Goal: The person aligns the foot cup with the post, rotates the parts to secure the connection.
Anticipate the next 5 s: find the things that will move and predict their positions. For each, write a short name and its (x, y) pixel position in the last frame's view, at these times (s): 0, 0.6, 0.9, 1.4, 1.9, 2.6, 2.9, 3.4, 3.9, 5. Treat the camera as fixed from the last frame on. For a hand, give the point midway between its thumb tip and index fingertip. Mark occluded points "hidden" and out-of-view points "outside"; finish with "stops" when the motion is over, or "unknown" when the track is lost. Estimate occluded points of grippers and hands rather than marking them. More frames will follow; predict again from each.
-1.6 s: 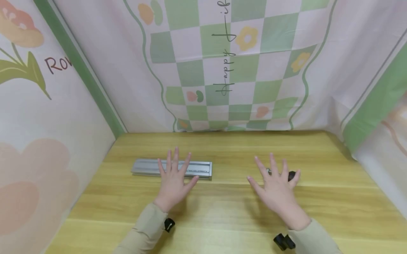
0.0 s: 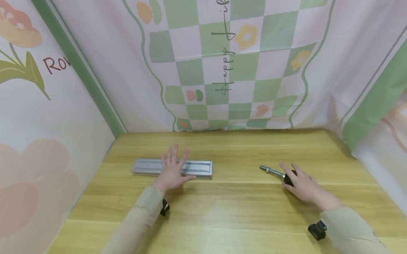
silver aluminum profile post: (172, 168) (172, 168) (172, 168) (172, 169) (176, 165) (196, 144) (195, 150) (209, 153) (216, 155) (216, 157)
black foot cup with threaded stem: (281, 175) (282, 176) (281, 174) (276, 174) (276, 172) (277, 171) (277, 171) (277, 170) (279, 156) (247, 69)
left hand: (201, 163) (204, 170) (206, 172) (205, 172) (208, 165) (208, 142) (202, 132) (215, 136) (222, 142) (223, 146)
right hand: (289, 173) (288, 176) (289, 173) (286, 172) (285, 169) (284, 168) (285, 167) (285, 165) (290, 149) (270, 57)

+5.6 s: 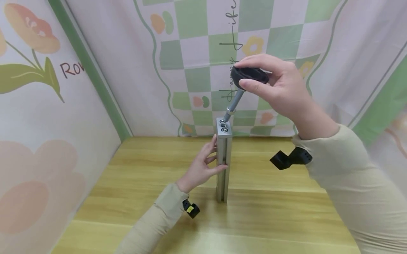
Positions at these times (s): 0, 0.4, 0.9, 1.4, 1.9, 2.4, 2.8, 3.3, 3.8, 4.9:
black foot cup with threaded stem: (242, 88) (237, 92) (233, 94) (227, 96) (228, 96) (227, 96) (224, 97) (224, 95) (226, 96) (233, 96)
right hand: (248, 75) (240, 81) (233, 83) (225, 88) (228, 88) (227, 91) (223, 92) (222, 87) (223, 90) (244, 78)

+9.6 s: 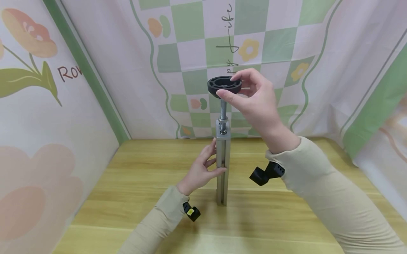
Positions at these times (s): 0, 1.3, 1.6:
right hand: (233, 88) (240, 79) (241, 83)

